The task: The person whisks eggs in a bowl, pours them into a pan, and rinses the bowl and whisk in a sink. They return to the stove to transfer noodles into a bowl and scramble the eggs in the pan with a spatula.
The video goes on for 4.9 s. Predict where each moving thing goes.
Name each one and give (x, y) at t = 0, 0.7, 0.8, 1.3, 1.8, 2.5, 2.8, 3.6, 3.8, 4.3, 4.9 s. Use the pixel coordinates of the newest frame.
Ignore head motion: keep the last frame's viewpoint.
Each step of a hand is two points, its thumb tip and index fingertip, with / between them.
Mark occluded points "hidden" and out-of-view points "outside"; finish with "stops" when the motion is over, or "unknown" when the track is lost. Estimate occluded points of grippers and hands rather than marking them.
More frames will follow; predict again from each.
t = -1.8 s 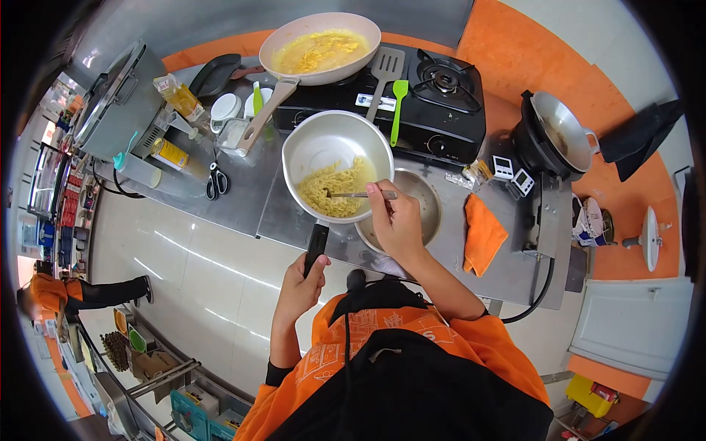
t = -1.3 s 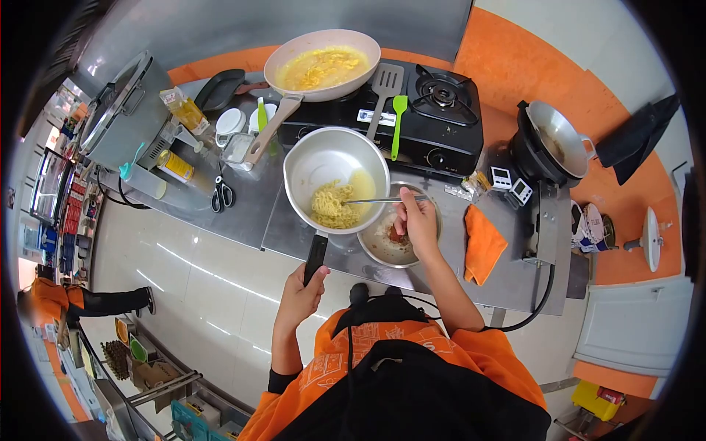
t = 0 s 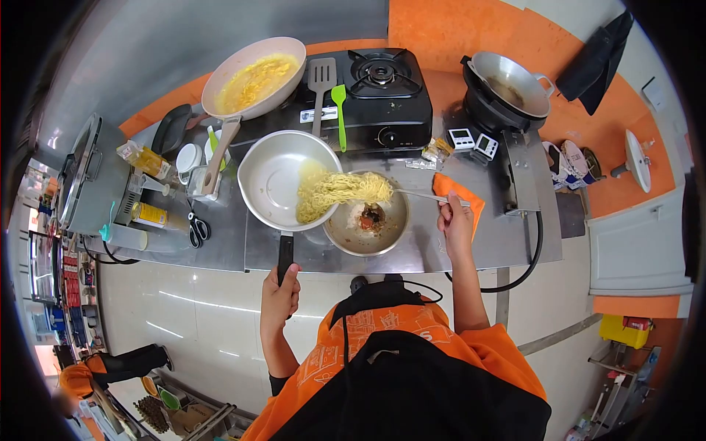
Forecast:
metal fork: (417, 194) (393, 178) (355, 178) (335, 189) (372, 176) (340, 181) (373, 176) (363, 173) (351, 180) (345, 180) (393, 194)
cooked yellow noodles: (340, 192) (339, 199) (337, 200) (329, 197) (352, 197) (346, 202) (358, 205) (362, 210) stops
right hand: (454, 191)/(444, 206) (404, 179)/(396, 184) (369, 186)/(363, 190) (340, 182)/(340, 190) (387, 162)/(381, 176) (344, 178)/(345, 183) (380, 169)/(373, 181) (380, 167)/(370, 174) (362, 178)/(355, 182) (363, 180)/(352, 183) (429, 190)/(417, 195)

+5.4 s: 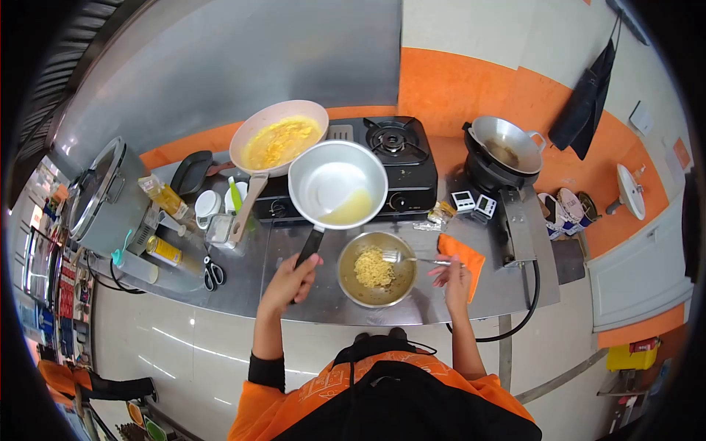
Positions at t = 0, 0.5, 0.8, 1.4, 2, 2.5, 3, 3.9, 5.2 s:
silver saucepan with black handle: (338, 185) (397, 118) stops
metal fork: (417, 259) (401, 262) (401, 261) (375, 255) stops
green silicone spatula: (358, 180) (358, 180) (358, 180) (357, 171) (296, 150) (285, 111) (257, 148) (270, 146) (268, 161)
left hand: (316, 256)/(318, 265) (387, 143)/(392, 155) (388, 139)/(394, 155) (306, 217)/(299, 209) (235, 200)/(256, 201) (239, 199)/(256, 201) (240, 202)/(259, 205) (237, 215)/(251, 209) (239, 218)/(251, 210)
right hand: (455, 257)/(438, 258) (424, 259)/(432, 251) (440, 255)/(454, 241) (357, 204)/(362, 187) (317, 171)/(326, 165) (300, 102)/(298, 101) (264, 129)/(264, 132) (283, 126)/(281, 129) (280, 148)/(284, 155)

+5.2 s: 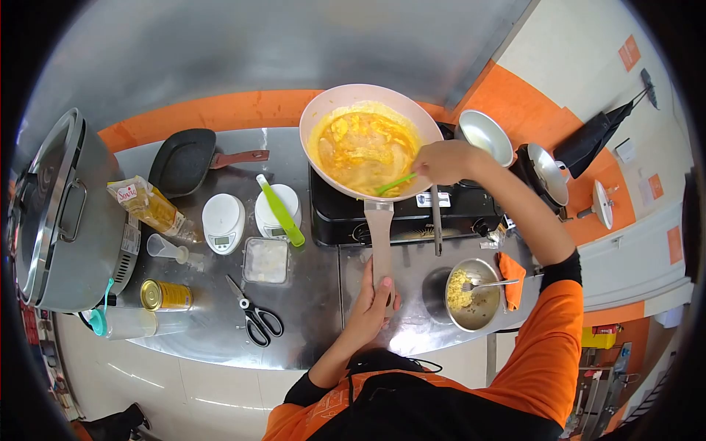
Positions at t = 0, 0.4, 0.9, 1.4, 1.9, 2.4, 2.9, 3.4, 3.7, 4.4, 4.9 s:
green silicone spatula: (397, 183) (344, 118) (323, 147) (401, 107) (367, 109) (413, 133) (374, 138) (376, 122) (432, 156) (364, 172) (340, 140)
left hand: (387, 280)/(378, 257) (391, 280)/(380, 254) (387, 268)/(382, 246) (386, 268)/(383, 248) (389, 266)/(373, 237) (387, 268)/(369, 245) (393, 280)/(371, 250) (393, 278)/(370, 246) (381, 273)/(362, 242) (358, 256)/(344, 226) (353, 256)/(341, 225)
right hand: (428, 173)/(422, 179) (361, 126)/(362, 128) (351, 145)/(354, 147) (420, 102)/(419, 103) (391, 101)/(390, 104) (439, 117)/(442, 116) (403, 115)/(401, 117) (394, 112)/(392, 112) (438, 123)/(440, 124) (383, 161)/(388, 163) (364, 125)/(366, 129)

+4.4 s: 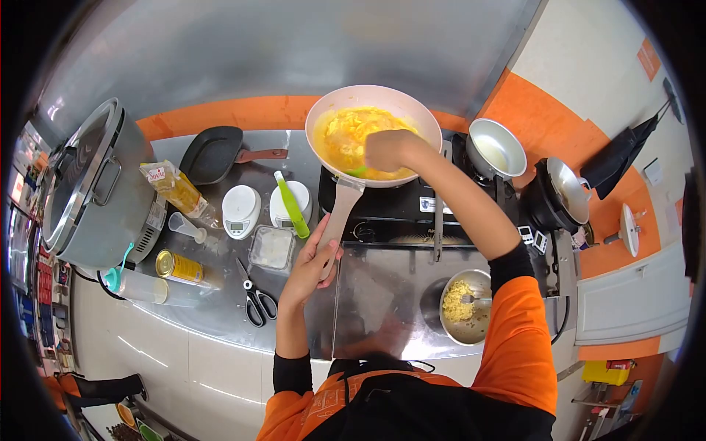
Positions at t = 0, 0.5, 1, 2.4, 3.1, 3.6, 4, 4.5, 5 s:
green silicone spatula: (359, 170) (340, 140) (359, 107) (368, 125) (374, 112) (372, 105) (340, 135) (404, 161) (388, 141)
left hand: (336, 242)/(331, 217) (333, 243)/(330, 216) (336, 246)/(331, 217) (227, 342)/(232, 331) (226, 341)/(231, 337) (227, 340)/(235, 337) (226, 341)/(233, 336) (212, 349)/(205, 355) outside
right hand: (376, 161)/(382, 163) (363, 128)/(367, 131) (369, 104)/(374, 103) (382, 105)/(385, 103) (389, 98)/(391, 100) (391, 98)/(389, 97) (366, 117)/(360, 120) (434, 143)/(429, 147) (420, 120)/(414, 124)

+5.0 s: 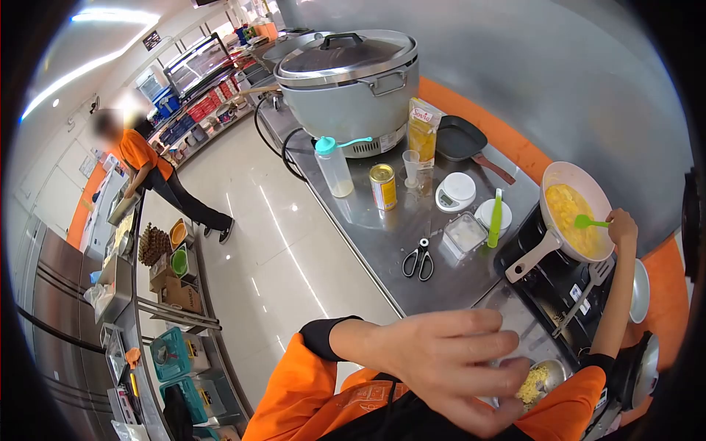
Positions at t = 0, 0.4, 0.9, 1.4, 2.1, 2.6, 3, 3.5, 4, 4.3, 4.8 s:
green silicone spatula: (591, 223) (589, 217) (584, 215) (572, 207) (560, 205) (564, 202) stops
left hand: (514, 376)/(504, 390) (464, 405)/(456, 411) (233, 273)/(226, 262) (331, 392)/(334, 392) (330, 377)/(332, 381) (330, 380)/(333, 382) (331, 378)/(334, 380) (331, 378)/(334, 380) (324, 329)/(330, 325) outside outside
right hand: (615, 223)/(611, 223) (610, 214)/(607, 214) (607, 214)/(606, 214) (594, 203)/(592, 203) (576, 182)/(576, 178) (572, 169)/(574, 174) (575, 169)/(576, 174) (574, 172)/(575, 176) (576, 172)/(577, 176) (574, 183)/(578, 188) (577, 189)/(579, 175)

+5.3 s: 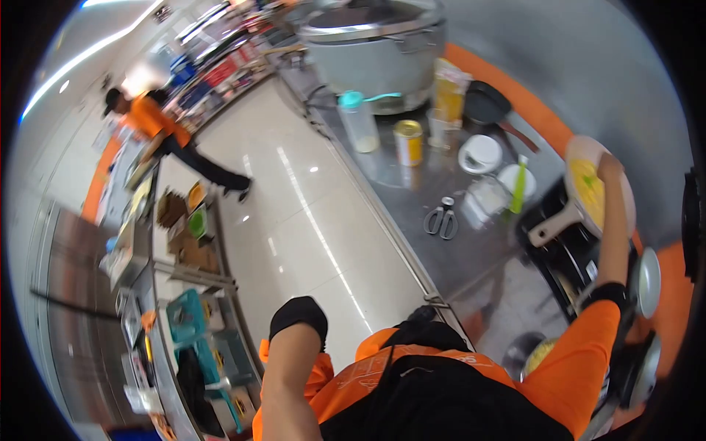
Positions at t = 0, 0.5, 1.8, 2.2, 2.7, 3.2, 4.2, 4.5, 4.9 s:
green silicone spatula: (590, 179) (590, 186) (603, 180) (596, 195) (617, 226) (616, 199) (601, 203) (620, 223) (620, 224)
left hand: outside (544, 225)/(538, 218) (535, 231)/(536, 230) (542, 233)/(543, 226) (539, 227)/(544, 229) (551, 218)/(555, 232) (559, 229)/(562, 213) stops
right hand: (602, 165)/(603, 157) (602, 186)/(604, 186) (624, 186)/(623, 186) (616, 198)/(616, 199) (636, 223)/(637, 223) (634, 198)/(634, 198) (622, 205)/(619, 203) (639, 225)/(639, 229) (639, 218)/(637, 221)

